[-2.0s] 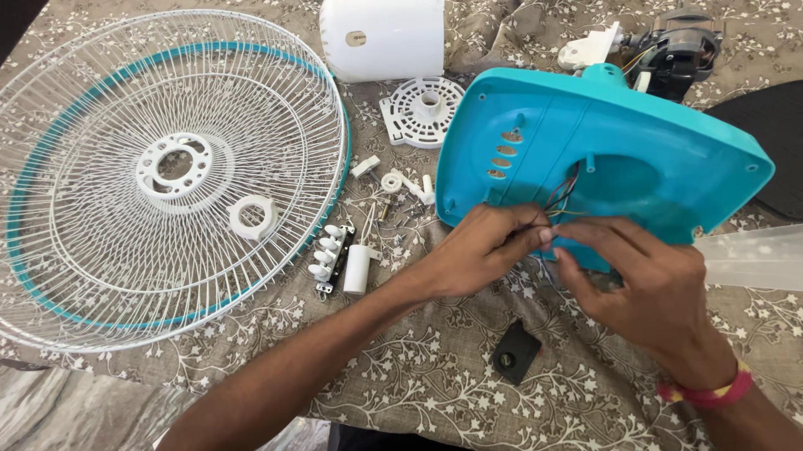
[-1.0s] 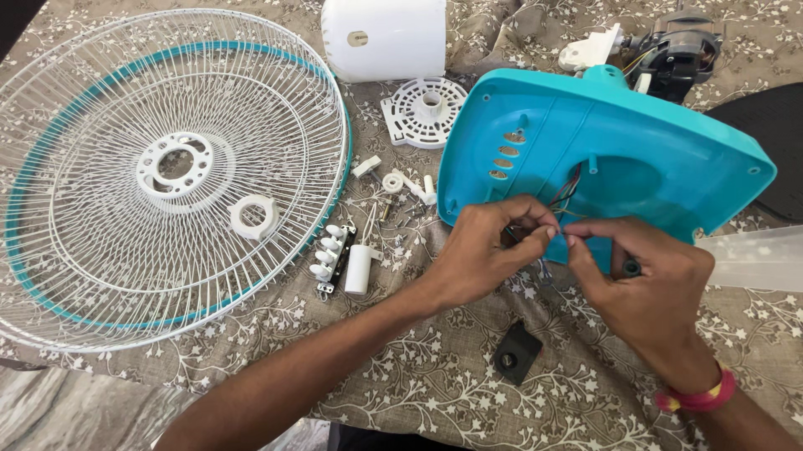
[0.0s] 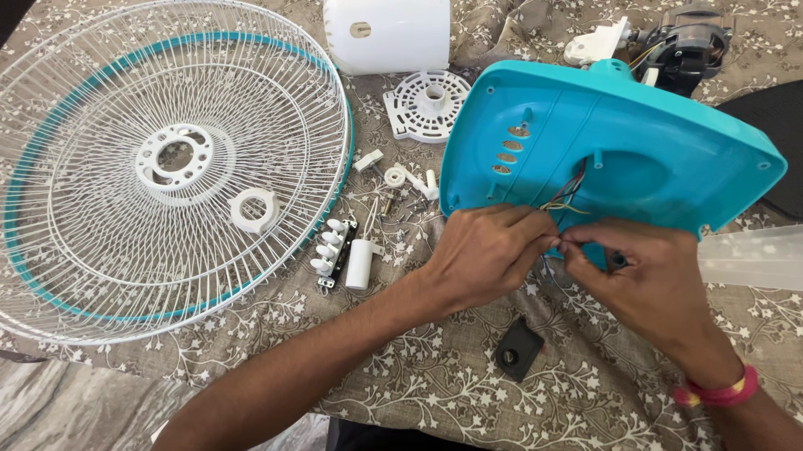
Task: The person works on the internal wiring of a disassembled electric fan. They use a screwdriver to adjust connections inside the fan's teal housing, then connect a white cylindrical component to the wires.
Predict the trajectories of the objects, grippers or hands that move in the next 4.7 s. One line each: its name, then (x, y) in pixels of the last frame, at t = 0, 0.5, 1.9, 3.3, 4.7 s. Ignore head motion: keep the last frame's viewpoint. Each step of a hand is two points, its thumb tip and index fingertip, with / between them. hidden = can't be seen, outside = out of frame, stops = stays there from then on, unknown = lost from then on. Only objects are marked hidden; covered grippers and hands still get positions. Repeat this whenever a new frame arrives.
green-handled screwdriver: (617, 259) (626, 258) (638, 245) (620, 257) (598, 321)
left hand: (550, 240)/(544, 234) (543, 241)/(539, 238) (527, 241)/(560, 240) (540, 248)/(545, 237) (555, 256)/(564, 253)
right hand: (566, 253)/(568, 237) (568, 252)/(569, 240) (591, 231)/(581, 228) (567, 257)/(566, 250) (581, 257)/(574, 262)

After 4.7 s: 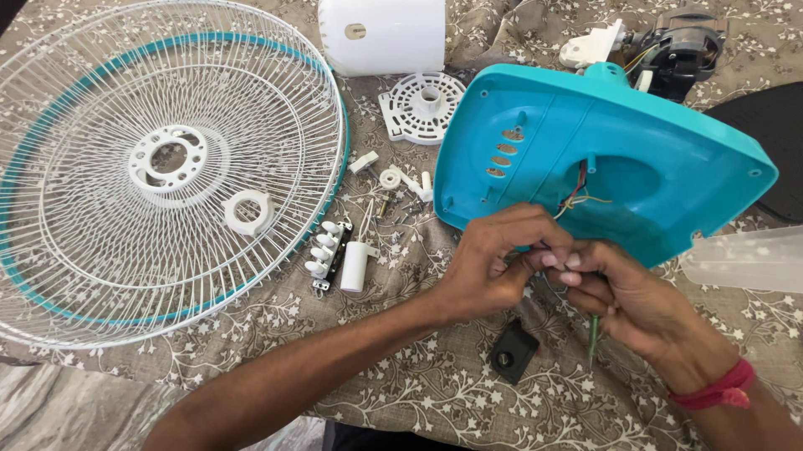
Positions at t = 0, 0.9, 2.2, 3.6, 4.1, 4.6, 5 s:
green-handled screwdriver: (593, 323) (590, 327) (651, 263) (628, 266) (629, 267) (625, 263) (612, 261)
bundle of thin coloured wires: (570, 204) (576, 206) (556, 197) (555, 201) stops
left hand: (551, 260)/(560, 257) (557, 260)/(556, 263) (553, 246)/(559, 232) (536, 247)/(545, 239) (541, 247)/(547, 239) (540, 247)/(548, 242) (529, 258)/(553, 249)
right hand: (577, 260)/(570, 265) (570, 262)/(563, 266) (578, 247)/(579, 232) (567, 254)/(570, 241) (566, 258)/(569, 245) (568, 257)/(570, 248) (567, 261)/(560, 251)

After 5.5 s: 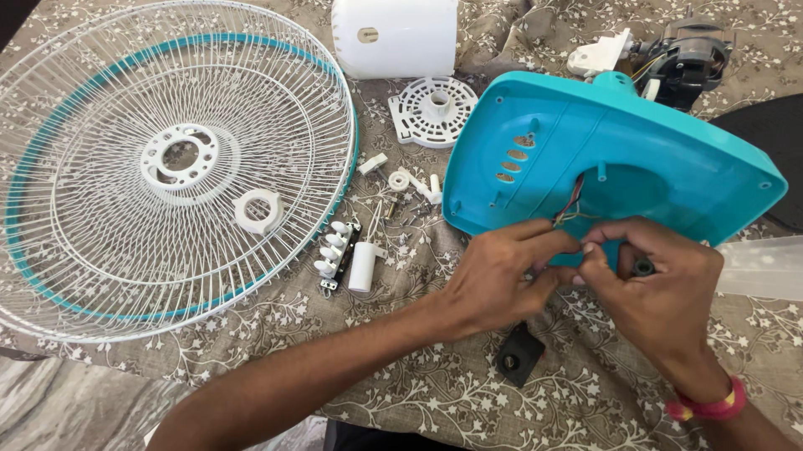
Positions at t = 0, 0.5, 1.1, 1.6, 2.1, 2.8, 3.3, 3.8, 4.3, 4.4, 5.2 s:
green-handled screwdriver: (642, 266) (650, 246) (714, 253) (708, 261) (683, 258) (578, 284) (576, 286) hidden hidden hidden hidden
bundle of thin coloured wires: (568, 214) (572, 211) (589, 223) (578, 231) stops
left hand: (568, 276)/(573, 251) (585, 284)/(575, 270) (566, 290)/(592, 269) (531, 282)/(554, 284) (532, 281)/(562, 272) (527, 285)/(556, 264) (542, 285)/(554, 262) (526, 291)/(546, 266) (533, 292)/(550, 271) stops
right hand: (592, 246)/(593, 235) (602, 225)/(597, 227) (751, 220)/(698, 257) (737, 266)/(697, 284) (692, 268)/(678, 290) (666, 233)/(664, 279) (652, 236)/(652, 282) (653, 235)/(656, 283) (651, 236)/(654, 284) stops

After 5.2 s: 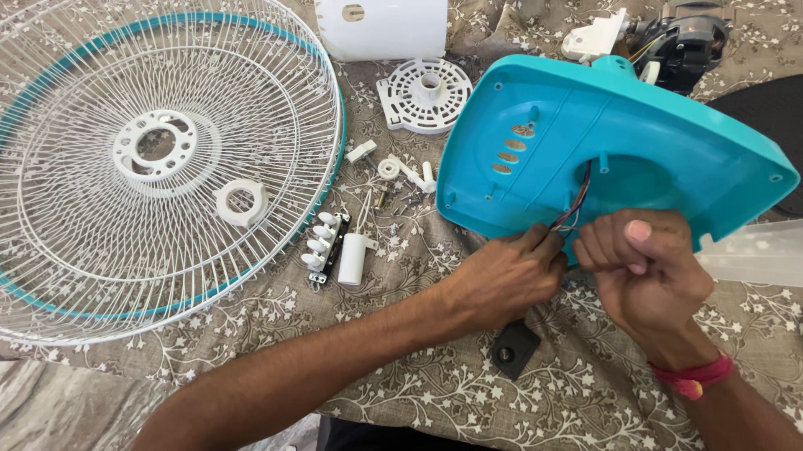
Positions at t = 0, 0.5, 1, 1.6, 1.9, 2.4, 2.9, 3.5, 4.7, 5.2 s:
green-handled screwdriver: hidden hidden hidden hidden hidden (593, 310) (526, 322) (532, 319) stops
left hand: (523, 282)/(540, 260) (528, 279)/(539, 261) (528, 286)/(553, 255) (513, 262)/(542, 245) (535, 264)/(540, 257) (540, 243)/(539, 243) (537, 226)/(537, 229) (544, 244)/(543, 236) (546, 251)/(542, 262) (544, 251)/(547, 257)
right hand: (643, 227)/(647, 266) (633, 226)/(642, 271) (601, 222)/(616, 268) (578, 244)/(598, 281) (603, 233)/(623, 276) (565, 319)/(583, 314) (512, 299)/(527, 286) (559, 240)/(563, 229) (558, 250)/(545, 252) (561, 240)/(559, 246)

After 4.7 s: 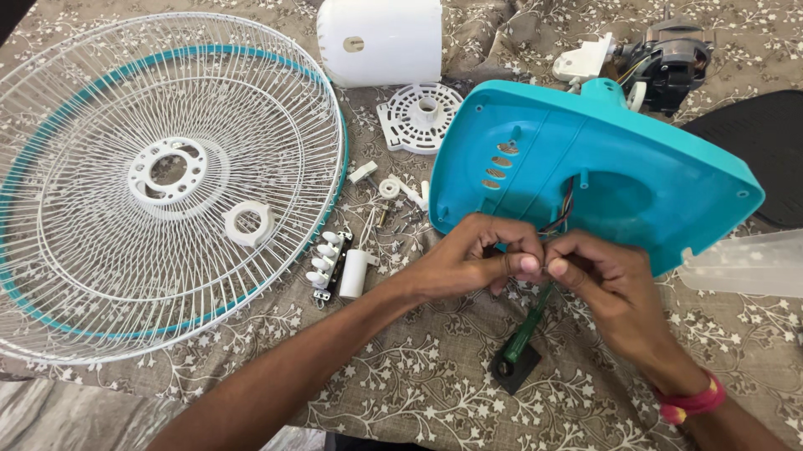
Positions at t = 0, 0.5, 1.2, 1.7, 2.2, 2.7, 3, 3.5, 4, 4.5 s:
left hand: (538, 264)/(536, 275) (537, 264)/(541, 270) (543, 266)/(548, 256) (528, 253)/(531, 247) (540, 267)/(541, 254) (544, 269)/(541, 260) (536, 266)/(536, 254) (535, 263)/(534, 253) (534, 261)/(536, 251) (540, 253)/(541, 246)
right hand: (551, 262)/(539, 265) (553, 253)/(552, 259) (560, 243)/(551, 262) (553, 250)/(554, 238) (564, 247)/(558, 247) (561, 243)/(572, 258) (575, 232)/(569, 275) (559, 249)/(562, 243) (575, 242)/(567, 261) (554, 253)/(562, 240)

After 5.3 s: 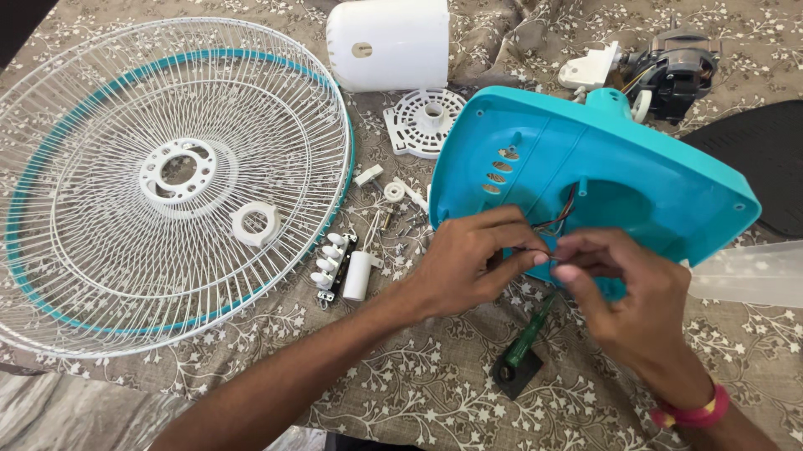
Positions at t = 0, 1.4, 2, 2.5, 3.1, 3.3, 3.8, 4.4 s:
left hand: (542, 261)/(540, 254) (546, 270)/(548, 265) (543, 269)/(542, 261) (546, 276)/(548, 267) (532, 250)/(536, 257) (536, 254)/(541, 260) (548, 271)/(548, 266) (521, 259)/(541, 204)
right hand: (564, 266)/(569, 245) (593, 261)/(578, 267) (565, 265)/(599, 234) (567, 267)/(618, 254) (603, 246)/(628, 228) (564, 270)/(591, 231) (564, 266)/(584, 249) (598, 249)/(624, 241)

